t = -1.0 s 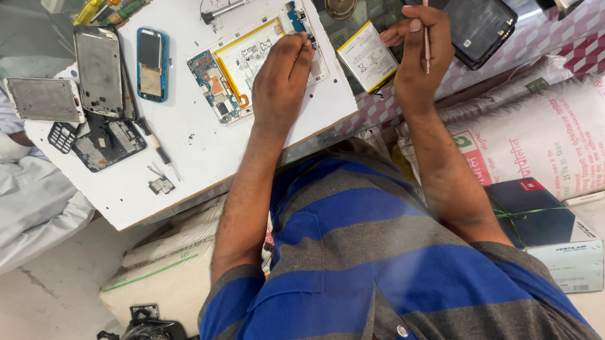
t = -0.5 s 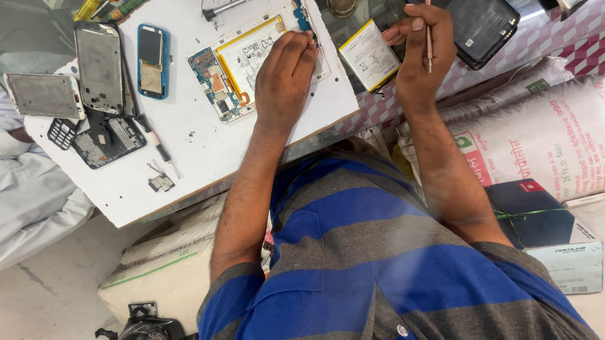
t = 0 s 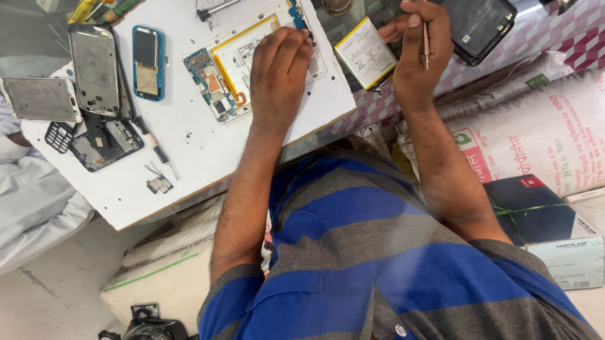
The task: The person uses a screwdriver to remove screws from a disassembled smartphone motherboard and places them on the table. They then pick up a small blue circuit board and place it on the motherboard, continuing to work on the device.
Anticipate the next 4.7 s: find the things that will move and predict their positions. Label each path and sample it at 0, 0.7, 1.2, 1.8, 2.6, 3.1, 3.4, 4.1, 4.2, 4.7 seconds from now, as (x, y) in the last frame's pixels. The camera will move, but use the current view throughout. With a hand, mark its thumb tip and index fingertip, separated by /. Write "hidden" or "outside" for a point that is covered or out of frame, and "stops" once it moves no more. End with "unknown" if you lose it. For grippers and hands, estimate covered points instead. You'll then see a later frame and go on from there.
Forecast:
small blue circuit board: (298, 17) (300, 16) (302, 22) (311, 29) (306, 20) (307, 34) (308, 33) (284, 39) (262, 40) (245, 80)
copper-colored precision screwdriver: (425, 34) (428, 33) (428, 31) (427, 30) (425, 30) (430, 23) (431, 23) (429, 26) (429, 25) (423, 24)
left hand: (308, 49)/(307, 39) (310, 53)/(309, 43) (310, 48)/(311, 20) (311, 45)/(318, 12) (328, 48)/outside (307, 28)/(295, 1) (314, 48)/outside (263, 26)/(262, 18) (236, 32)/(235, 27) (219, 79)/(213, 74)

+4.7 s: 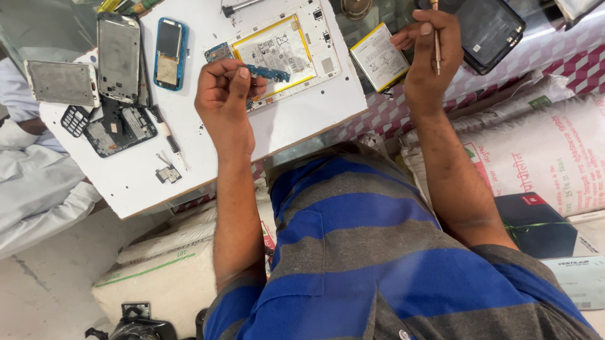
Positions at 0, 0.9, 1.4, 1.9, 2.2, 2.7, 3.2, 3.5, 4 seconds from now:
small blue circuit board: (267, 73) (301, 82) (306, 66) (307, 66) (286, 66) (297, 40) (318, 30) stops
left hand: (243, 69)/(238, 64) (281, 85)/(278, 75) (282, 82)/(279, 85) (297, 90)/(300, 71) (299, 76)/(300, 73) (306, 64)/(300, 70) (319, 52)/(306, 58) (321, 63)/(300, 11) (326, 65)/(310, 7)

